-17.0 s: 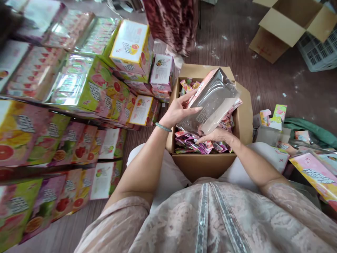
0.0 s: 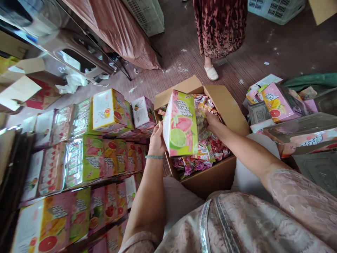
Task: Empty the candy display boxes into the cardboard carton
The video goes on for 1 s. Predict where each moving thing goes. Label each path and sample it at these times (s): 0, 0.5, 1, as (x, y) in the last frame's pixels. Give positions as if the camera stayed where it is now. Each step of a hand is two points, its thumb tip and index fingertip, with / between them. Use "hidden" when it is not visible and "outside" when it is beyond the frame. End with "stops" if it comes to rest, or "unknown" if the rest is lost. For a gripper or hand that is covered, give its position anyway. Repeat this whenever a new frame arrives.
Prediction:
green guava candy display box: (182, 124) (162, 117) (176, 130)
left hand: (165, 123)/(166, 124) (139, 125)/(149, 118) (142, 126)/(162, 123)

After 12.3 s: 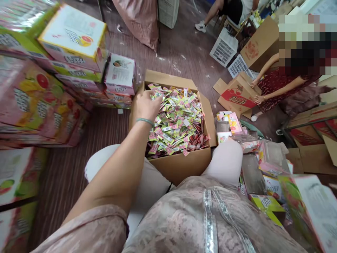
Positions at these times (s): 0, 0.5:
left hand: (160, 98)/(155, 95) (170, 133)/(172, 130)

